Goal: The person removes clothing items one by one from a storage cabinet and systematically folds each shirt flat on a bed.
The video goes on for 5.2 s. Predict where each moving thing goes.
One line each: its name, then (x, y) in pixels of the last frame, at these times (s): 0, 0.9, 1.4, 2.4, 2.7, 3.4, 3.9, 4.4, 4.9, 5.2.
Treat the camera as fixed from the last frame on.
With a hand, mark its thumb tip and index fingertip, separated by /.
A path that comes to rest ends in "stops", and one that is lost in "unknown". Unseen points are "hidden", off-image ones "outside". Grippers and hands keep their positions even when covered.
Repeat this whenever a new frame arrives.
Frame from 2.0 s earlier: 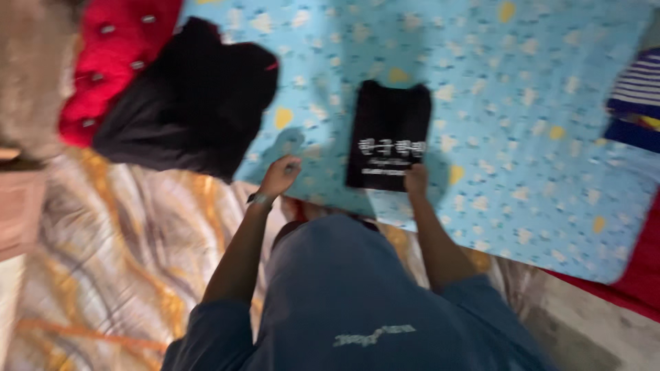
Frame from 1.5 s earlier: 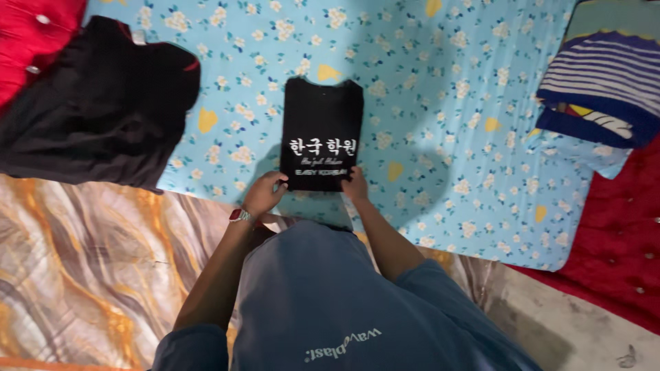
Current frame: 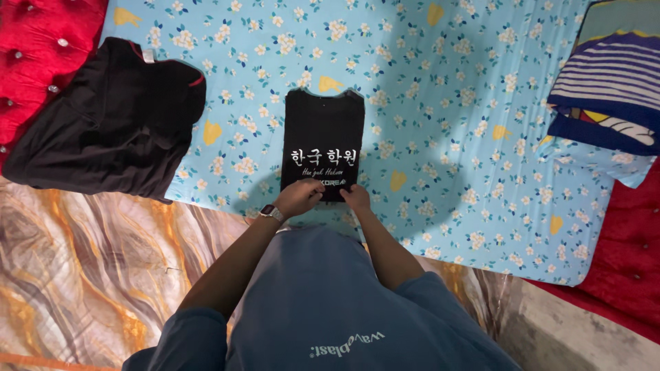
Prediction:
black T-shirt with white Korean lettering: (323, 144) (317, 199) (344, 175) (332, 168) (330, 164) (336, 160) (325, 162) (321, 165) (324, 163) (317, 162)
left hand: (321, 196)/(321, 192) (316, 145)/(315, 138) (333, 168)/(336, 163) (335, 169)/(334, 164) (334, 163)/(333, 162) (222, 116)/(231, 116) (262, 114)/(258, 122) (392, 198)/(394, 195) (344, 168)/(334, 139) (332, 145)/(329, 132)
right hand: (338, 187)/(347, 190) (335, 194)/(349, 172) (373, 154)/(366, 149) (364, 142)/(359, 138) (341, 166)/(351, 161) (463, 152)/(467, 152) (434, 144)/(433, 145) (336, 143)/(329, 140) (349, 119)/(339, 114) (344, 129)/(335, 123)

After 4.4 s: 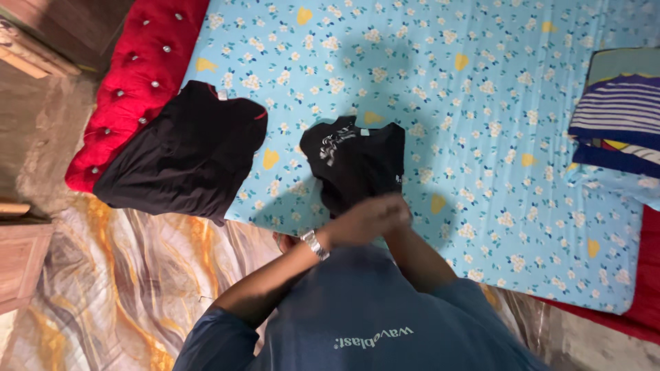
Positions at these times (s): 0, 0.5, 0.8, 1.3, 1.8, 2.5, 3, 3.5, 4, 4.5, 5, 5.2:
black T-shirt with white Korean lettering: (342, 165) (347, 162) (341, 163) (360, 182) (363, 190) (331, 149) (334, 151) (366, 173) (342, 179) (337, 181) (334, 167) (344, 165)
left hand: (401, 212)/(402, 211) (356, 187)/(347, 159) (345, 166)/(343, 154) (387, 232)/(399, 220) (361, 180)/(365, 169) (203, 170)/(210, 172) (260, 158)/(251, 148) (376, 152)/(371, 145) (310, 174)/(311, 159) (327, 158)/(338, 160) (345, 170)/(353, 128) (355, 172)/(361, 132)
right hand: (348, 167)/(341, 164) (361, 143)/(352, 139) (356, 153)/(347, 148) (335, 157)/(324, 155) (344, 158)/(333, 157) (443, 103)/(431, 106) (377, 149)/(379, 119) (387, 149)/(395, 131) (379, 161)/(378, 157) (366, 145)/(364, 141) (394, 143)/(394, 143) (358, 166)/(353, 156)

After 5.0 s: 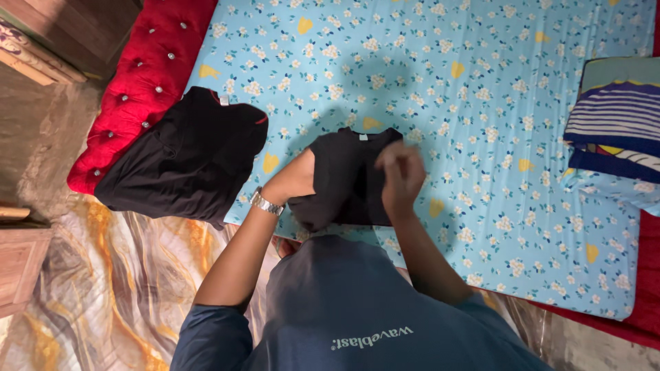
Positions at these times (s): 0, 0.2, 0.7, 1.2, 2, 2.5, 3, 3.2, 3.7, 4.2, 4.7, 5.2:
black T-shirt with white Korean lettering: (330, 180) (341, 179) (339, 190) (322, 150) (276, 165) (315, 173) (322, 169) (316, 174) (293, 172) (253, 156) (292, 153) (248, 144)
left hand: (341, 183)/(350, 144) (350, 186)/(358, 147) (350, 201)/(357, 174) (263, 143)/(249, 126) (278, 155)/(297, 144) (331, 199)/(350, 165) (338, 224)/(358, 197) (339, 219)/(355, 191) (265, 167)/(255, 137) (268, 163)/(265, 127) (303, 172)/(301, 131) (223, 158)/(213, 145)
right hand: (389, 159)/(389, 159) (353, 181)/(349, 171) (318, 178)/(309, 164) (451, 128)/(438, 111) (379, 118)/(381, 107) (330, 187)/(337, 156) (353, 181)/(348, 145) (311, 164)/(306, 147) (388, 146)/(384, 146) (404, 134)/(397, 134) (332, 148)/(328, 134) (369, 79)/(361, 70)

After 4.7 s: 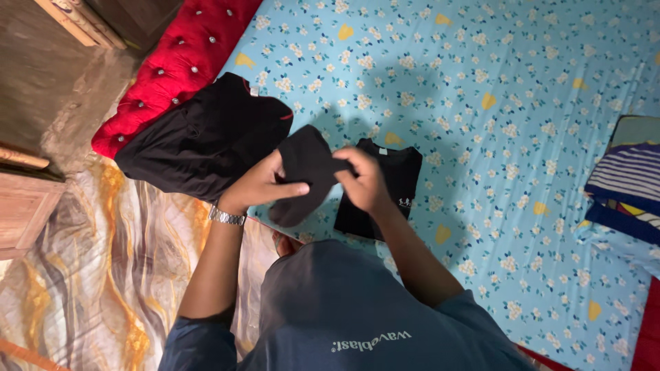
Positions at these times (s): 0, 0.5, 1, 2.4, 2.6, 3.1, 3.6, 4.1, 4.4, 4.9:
black T-shirt with white Korean lettering: (307, 173) (273, 161) (190, 172) (142, 153) (120, 111) stops
black T-shirt with small white chest logo: (387, 185) (387, 185) (387, 185) (387, 185) (387, 185) (387, 185) (387, 185) (387, 185) (387, 185) (250, 131)
left hand: (305, 191)/(308, 150) (228, 165)/(220, 152) (137, 158)/(137, 153) (148, 106)/(147, 101) (191, 156)/(193, 151) (223, 227)/(225, 219) (244, 250)/(246, 241) (262, 248)/(265, 242) (256, 248)/(260, 243) (254, 238)/(258, 234)
right hand: (336, 171)/(334, 157) (382, 112)/(376, 103) (349, 153)/(335, 144) (269, 166)/(272, 157) (294, 190)/(296, 186) (304, 238)/(324, 232) (290, 245)/(296, 245) (290, 254)/(305, 246) (282, 249)/(288, 250) (284, 235)/(287, 237)

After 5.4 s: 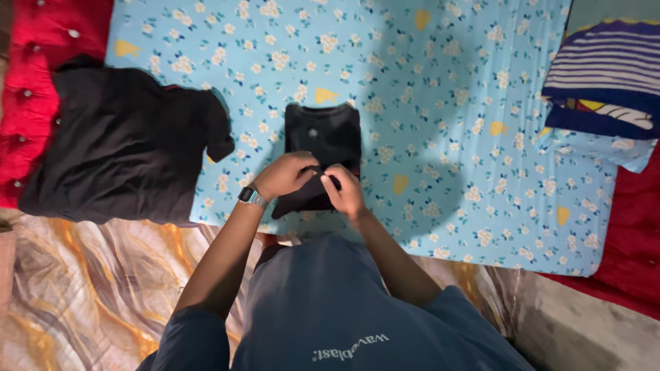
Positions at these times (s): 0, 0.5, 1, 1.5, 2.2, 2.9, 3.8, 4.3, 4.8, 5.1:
black T-shirt with small white chest logo: (312, 188) (321, 170) (338, 171) (334, 172) (317, 156) (320, 150) (321, 143) (331, 141) (317, 143) (306, 141)
left hand: (312, 173)/(316, 165) (292, 127)/(289, 112) (341, 195)/(328, 167) (354, 198)/(338, 181) (326, 161)/(325, 152) (310, 147)/(322, 155) (328, 158)/(322, 152) (227, 139)/(216, 133) (247, 117)/(244, 119) (357, 142)/(356, 131)
right hand: (325, 177)/(328, 172) (356, 192)/(358, 184) (347, 155)/(342, 136) (354, 139)/(342, 136) (332, 166)/(340, 158) (333, 166)/(337, 156) (336, 157)/(337, 153) (450, 100)/(450, 97) (399, 127)/(398, 120) (316, 152)/(309, 148)

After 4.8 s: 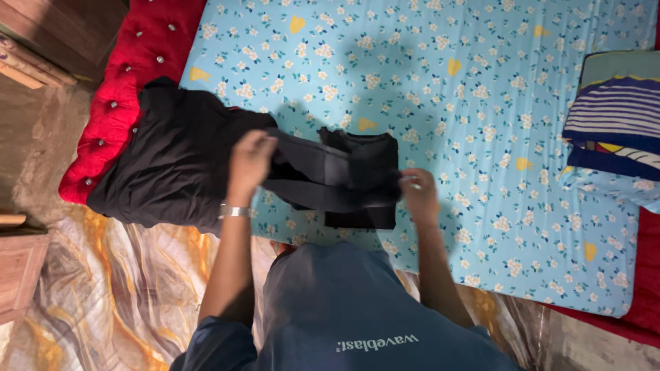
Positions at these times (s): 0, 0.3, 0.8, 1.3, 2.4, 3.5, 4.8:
black T-shirt with small white chest logo: (330, 175) (322, 169) (374, 181) (356, 173) (304, 166) (346, 172) (340, 185)
left hand: (274, 143)/(271, 145) (366, 180)/(366, 172) (375, 207)/(374, 194) (369, 188)/(365, 173) (198, 120)/(197, 125) (356, 144)/(358, 129) (332, 182)/(332, 175)
right hand: (405, 181)/(404, 174) (326, 187)/(320, 182) (355, 145)/(351, 136) (345, 161)/(339, 148) (372, 172)/(360, 156) (358, 145)/(365, 148) (355, 158)/(360, 160)

